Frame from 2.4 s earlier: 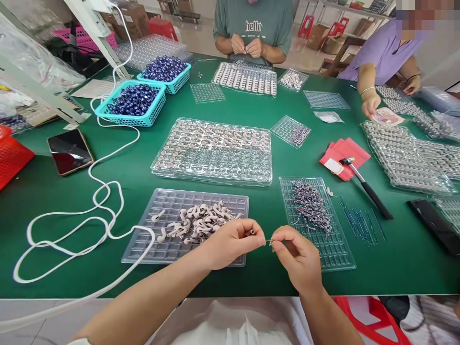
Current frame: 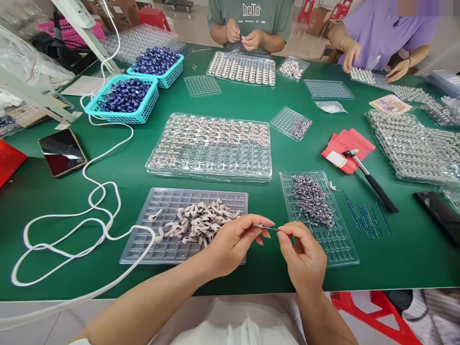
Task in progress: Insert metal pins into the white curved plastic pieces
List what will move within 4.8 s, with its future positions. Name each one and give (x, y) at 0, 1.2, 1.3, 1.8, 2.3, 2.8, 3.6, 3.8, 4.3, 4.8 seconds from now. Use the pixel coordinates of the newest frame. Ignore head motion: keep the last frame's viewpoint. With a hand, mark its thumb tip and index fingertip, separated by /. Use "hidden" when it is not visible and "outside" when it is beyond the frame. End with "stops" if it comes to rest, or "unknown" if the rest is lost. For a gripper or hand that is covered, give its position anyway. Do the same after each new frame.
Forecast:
white curved plastic piece: (259, 226) (262, 230) (262, 230) (262, 230) (267, 232) (268, 234) (269, 235) (269, 235) (269, 235) hidden
left hand: (259, 229)/(272, 227) (257, 234)/(272, 225) (256, 234)/(272, 224) (257, 234)/(270, 219) (262, 232)/(267, 231) (263, 237)/(270, 234) (263, 236)/(273, 236) (263, 236)/(274, 237) (263, 236)/(272, 236) (219, 215)/(219, 213)
right hand: (282, 234)/(280, 236) (273, 237)/(269, 235) (274, 236)/(269, 234) (271, 237)/(267, 235) (276, 238)/(275, 230) (276, 242)/(273, 236) (276, 241)/(272, 236) (276, 241)/(271, 236) (275, 241)/(270, 235) (300, 239)/(300, 224)

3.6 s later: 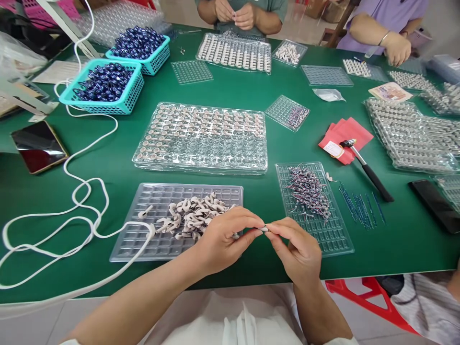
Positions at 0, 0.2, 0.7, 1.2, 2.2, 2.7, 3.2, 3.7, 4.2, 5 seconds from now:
thin wired metal pin: hidden hidden hidden hidden (274, 228) (264, 226) (261, 227) (260, 234) (262, 239) (258, 241)
left hand: (258, 230)/(269, 230) (258, 230)/(269, 231) (258, 230)/(267, 230) (211, 210)/(212, 208) (264, 241)/(270, 220) (257, 229)/(261, 232) (258, 224)/(257, 233) (260, 230)/(257, 243) (264, 240)/(256, 246) (211, 136)/(212, 136)
right hand: (272, 235)/(267, 230) (271, 235)/(266, 230) (271, 235)/(265, 229) (296, 232)/(296, 217) (287, 233)/(284, 235) (268, 232)/(265, 228) (268, 234)/(264, 233) (267, 238)/(263, 237) (269, 240)/(265, 242) (271, 243)/(268, 246)

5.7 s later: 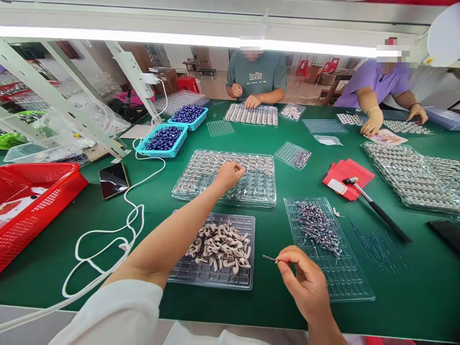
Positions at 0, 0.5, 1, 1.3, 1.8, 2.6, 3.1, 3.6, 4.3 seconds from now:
thin wired metal pin: (271, 259) (278, 266) (274, 263) (280, 256) (281, 250) (280, 252) hidden hidden hidden
white curved plastic piece: hidden (267, 243) (270, 250) (268, 246) (269, 245) (274, 249) (273, 251) (273, 251) (275, 255)
left hand: (246, 171)/(244, 173) (271, 246)/(271, 238) (274, 253)/(274, 244) (272, 250)/(271, 248) (271, 249)/(270, 244) (271, 254)/(274, 249) (271, 254)/(277, 254) (270, 251)/(274, 252) (269, 256)/(277, 255)
right hand: (281, 263)/(280, 266) (289, 270)/(286, 269) (283, 268)/(281, 265) (292, 263)/(289, 262) (291, 255)/(288, 257) (286, 257)/(281, 256) (282, 258)/(274, 252) (282, 259)/(278, 255) (283, 260)/(278, 258)

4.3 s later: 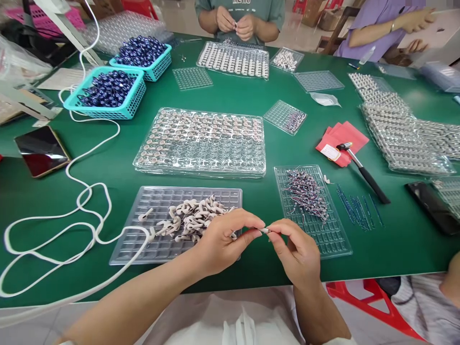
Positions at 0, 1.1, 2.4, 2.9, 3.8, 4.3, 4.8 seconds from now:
white curved plastic piece: (264, 231) (265, 233) (251, 223) hidden hidden hidden hidden
white curved plastic piece: hidden hidden hidden hidden hidden (257, 222) (241, 224)
left hand: (258, 233)/(267, 232) (257, 234)/(270, 234) (247, 224)/(251, 223) (165, 163)/(168, 156) (237, 191)/(228, 193) (262, 226)/(260, 234) (244, 230)/(249, 230)
right hand: (273, 234)/(268, 234) (272, 238)/(267, 233) (271, 240)/(265, 226) (275, 234)/(271, 221) (308, 213)/(299, 211) (300, 209)/(298, 212) (266, 246)/(258, 246)

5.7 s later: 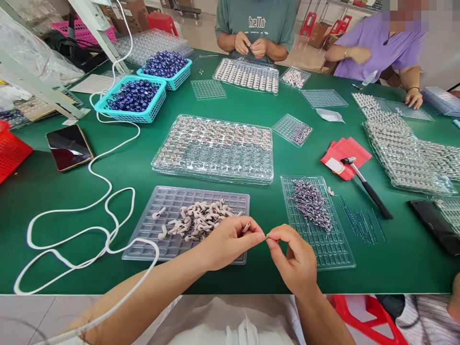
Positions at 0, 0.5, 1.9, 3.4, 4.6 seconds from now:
white curved plastic piece: (246, 228) (247, 230) (258, 229) (260, 229) (262, 232)
left hand: (265, 235)/(258, 244) (268, 237)/(258, 245) (260, 231)/(267, 223) (265, 235)/(265, 225) (256, 231)/(268, 224)
right hand: (272, 242)/(268, 242) (276, 241)/(274, 243) (279, 235)/(277, 239) (278, 235)/(278, 237) (271, 237)/(267, 238)

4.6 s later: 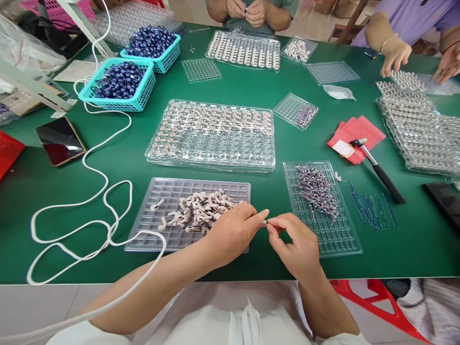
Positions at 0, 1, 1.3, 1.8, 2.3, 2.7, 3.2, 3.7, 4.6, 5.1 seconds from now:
left hand: (257, 220)/(270, 213) (264, 224)/(269, 219) (265, 227)/(272, 223) (263, 226)/(272, 223) (264, 225)/(272, 224) (265, 227)/(272, 226) (267, 229)/(273, 223) (266, 226)/(268, 220) (229, 223)/(235, 214) (175, 139)/(170, 136)
right hand: (274, 227)/(268, 228) (279, 227)/(277, 222) (280, 228)/(275, 225) (279, 230)/(276, 228) (278, 228)/(273, 226) (277, 229)/(273, 227) (277, 228)/(274, 228) (282, 222)/(282, 231) (273, 233)/(269, 225) (274, 228)/(271, 223)

